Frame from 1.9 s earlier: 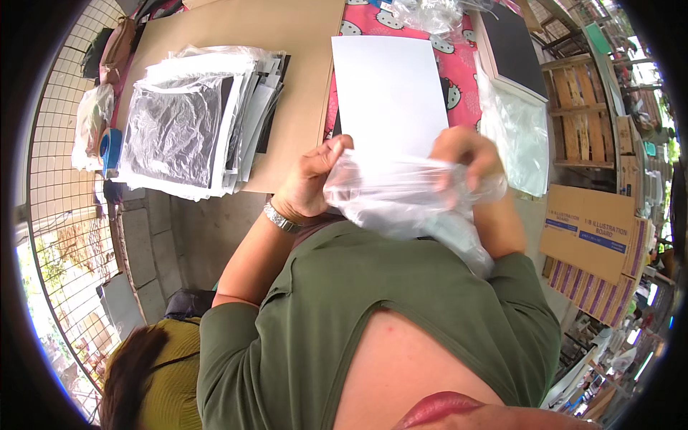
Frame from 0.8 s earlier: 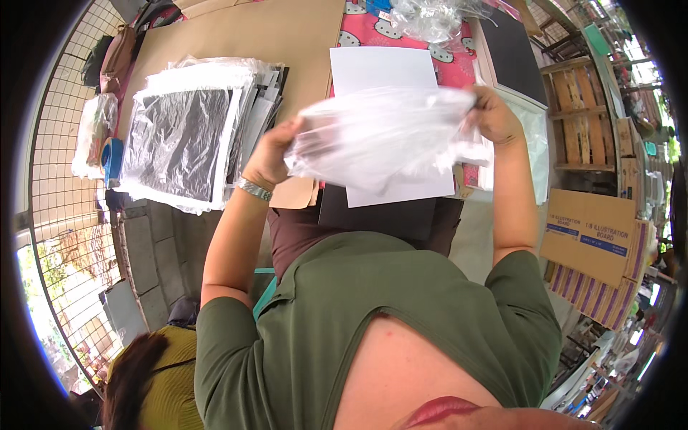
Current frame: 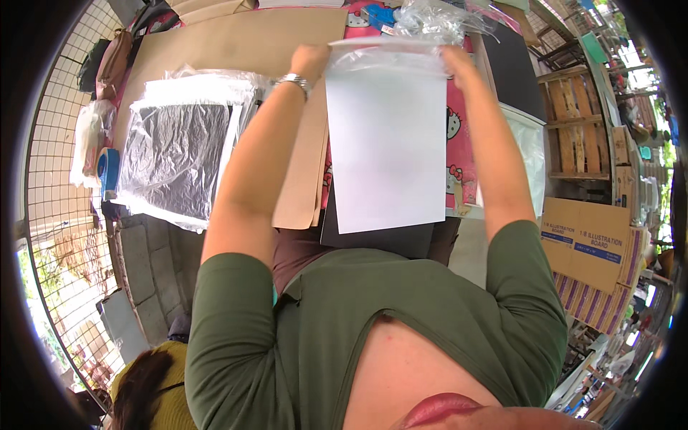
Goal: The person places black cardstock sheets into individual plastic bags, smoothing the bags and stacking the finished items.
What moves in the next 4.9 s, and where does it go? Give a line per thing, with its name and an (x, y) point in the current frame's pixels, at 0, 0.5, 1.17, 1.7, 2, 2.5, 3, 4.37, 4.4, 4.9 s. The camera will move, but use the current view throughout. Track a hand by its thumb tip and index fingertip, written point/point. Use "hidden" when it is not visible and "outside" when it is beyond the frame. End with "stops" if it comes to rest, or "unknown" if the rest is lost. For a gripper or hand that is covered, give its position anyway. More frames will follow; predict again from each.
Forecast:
white cardstock sheet: (387, 145) (381, 128) (355, 180) (206, 142) (176, 149) stops
clear plastic bag: (385, 56) (392, 91) (351, 180) (207, 141) (176, 148) stops
clear plastic bag: hidden hidden hidden hidden hidden (493, 149) (491, 148) (351, 225) (356, 226) (354, 214)
left hand: (329, 47)/(325, 58) (263, 78)/(263, 91) (305, 246)/(305, 253) (218, 228)/(226, 232) (213, 202)/(224, 208) (262, 214)/(270, 229) (283, 207)/(290, 215) (325, 212)/(333, 184) (335, 216)/(335, 183) (312, 188)/(297, 183)
right hand: (434, 48)/(436, 50) (520, 125)/(512, 109) (410, 238)/(409, 239) (292, 145)/(297, 144) (238, 101)/(242, 91) (501, 170)/(504, 159) (492, 165)/(493, 163) (335, 155)/(348, 166) (332, 158)/(347, 170) (341, 171)/(343, 171)

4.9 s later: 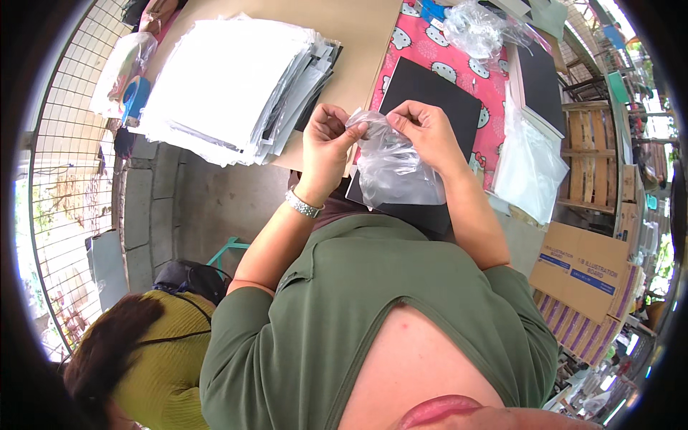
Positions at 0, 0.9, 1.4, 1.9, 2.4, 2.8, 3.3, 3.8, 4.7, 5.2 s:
black cardstock sheet: (428, 124) (428, 124) (428, 124) (428, 124) (428, 124) (428, 124) (432, 141) (524, 84) (408, 111) (384, 159)
clear plastic bag: (396, 161) (395, 177) (426, 148) (452, 149) (429, 131) (436, 86) (451, 76) (489, 30) (407, 111) (385, 157)
left hand: (363, 126)/(350, 118) (319, 105)/(329, 111) (371, 134)/(376, 122) (390, 176)/(395, 177) (371, 114)/(385, 122) (393, 56)/(392, 52) (406, 44)/(403, 47) outside (325, 169)/(333, 172) (314, 237)/(308, 245)
right hand: (391, 121)/(391, 122) (389, 179)/(385, 173) (484, 126)/(477, 122) (513, 119)/(507, 109) (503, 121)/(497, 105) (482, 101)/(483, 91) (508, 97)/(508, 94) (599, 89)/(584, 67) (447, 186)/(449, 192) (429, 232)/(427, 233)

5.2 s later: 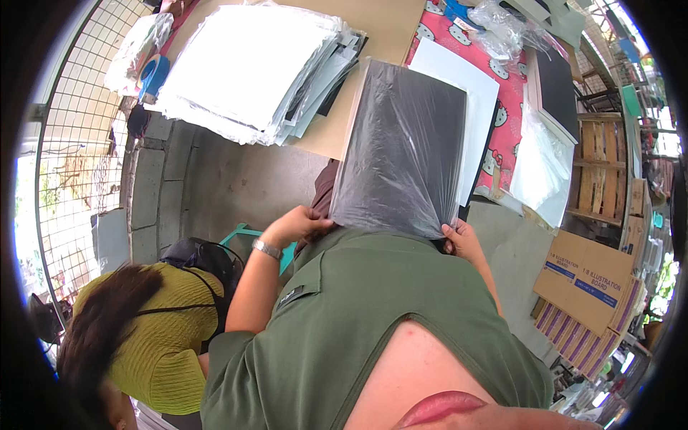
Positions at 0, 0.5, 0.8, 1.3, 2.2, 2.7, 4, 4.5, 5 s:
black cardstock sheet: (403, 148) (399, 141) (321, 68) (234, 71) stops
clear plastic bag: (403, 148) (400, 140) (321, 67) (234, 71) stops
clear plastic bag: hidden hidden hidden (530, 152) (531, 157) (528, 158) (448, 186) (460, 176) (460, 142)
left hand: (328, 223)/(321, 231) (349, 211)/(353, 194) (284, 152)/(282, 137) (260, 119)/(257, 126) (324, 153)/(328, 148) (367, 143)/(369, 140) (397, 136)/(387, 114) (374, 118)/(389, 119) (419, 123)/(417, 119)
right hand: (443, 224)/(442, 226) (438, 219)/(440, 200) (416, 134)/(417, 116) (538, 144)/(546, 138) (525, 166)/(529, 170) (529, 154)/(533, 161) (428, 134)/(425, 135) (436, 161)/(424, 169) (521, 118)/(510, 118)

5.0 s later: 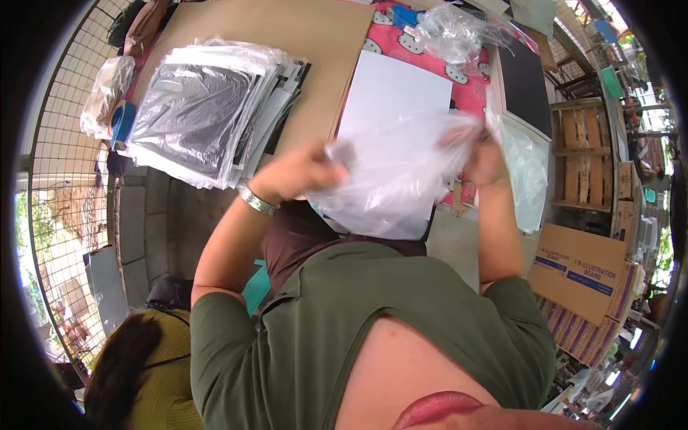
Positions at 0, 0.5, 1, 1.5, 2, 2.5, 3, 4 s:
white cardstock sheet: (396, 118) (396, 118) (396, 118) (418, 101) (408, 107) (381, 172) (354, 161) (188, 118)
clear plastic bag: (398, 174) (411, 121) (405, 75) (454, 21) (410, 98) (376, 176) (349, 165) (188, 119)
left hand: (346, 163)/(351, 154) (336, 125)/(347, 127) (361, 55)/(352, 58) outside (316, 154)/(318, 154) (315, 236)/(320, 241) (309, 230)/(314, 214) (204, 154)/(207, 153)
right hand: (469, 136)/(457, 137) (478, 93)/(472, 84) (446, 79)/(450, 79) (557, 59)/(546, 45) (455, 172)/(450, 163) (424, 244)/(419, 245) (417, 245)/(412, 241) (495, 171)/(509, 165)

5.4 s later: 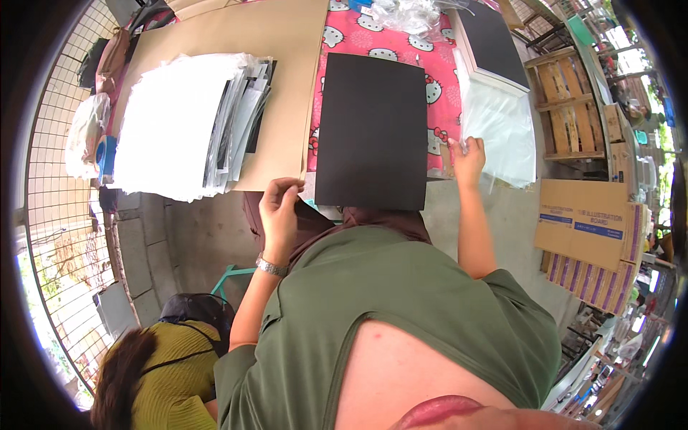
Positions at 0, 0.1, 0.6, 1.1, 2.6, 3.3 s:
clear plastic bag: (486, 134) (482, 128) (380, 195) (365, 183) (315, 202) (368, 186)
left hand: (294, 187)/(299, 182) (314, 183)/(316, 174) (335, 162)/(331, 165) (317, 150)/(317, 151) (261, 156)/(275, 148) (345, 149)/(366, 144)
right hand: (453, 140)/(464, 142) (446, 133)/(459, 137) (354, 135)/(358, 132) (346, 112)/(354, 105) (372, 220)/(363, 208) (381, 123)/(368, 119)

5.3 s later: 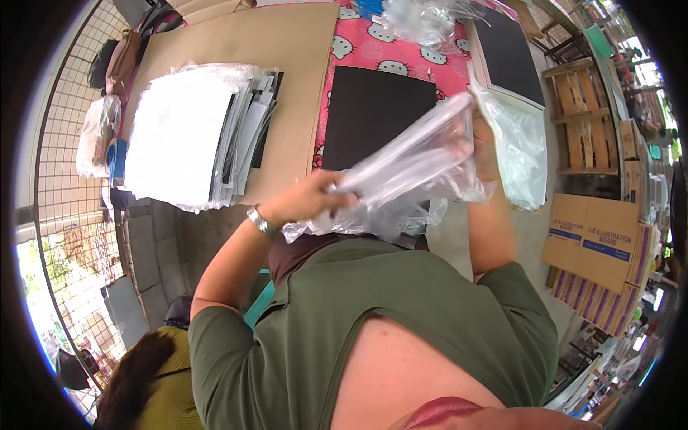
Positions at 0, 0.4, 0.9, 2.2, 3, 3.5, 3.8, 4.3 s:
black cardstock sheet: (376, 124) (376, 124) (376, 124) (393, 49) (240, 81) (174, 145) stops
clear plastic bag: (414, 156) (401, 123) (377, 89) (392, 49) (239, 82) (175, 149) stops
crumpled clear plastic bag: (371, 218) (371, 218) (371, 218) (371, 218) (339, 210) (420, 181) (304, 228) (296, 219)
left hand: (352, 199)/(347, 191) (323, 139)/(327, 139) (329, 75)/(326, 78) (307, 108)/(319, 115) (219, 158)/(219, 156) (204, 190)/(216, 186) (311, 174)/(301, 154) (270, 167)/(260, 162)
right hand: (470, 109)/(455, 107) (466, 102)/(462, 92) (430, 84)/(431, 88) (449, 117)/(449, 104) (405, 149)/(415, 139) (425, 137)/(432, 127) (363, 139)/(363, 124) (359, 148)/(358, 118)

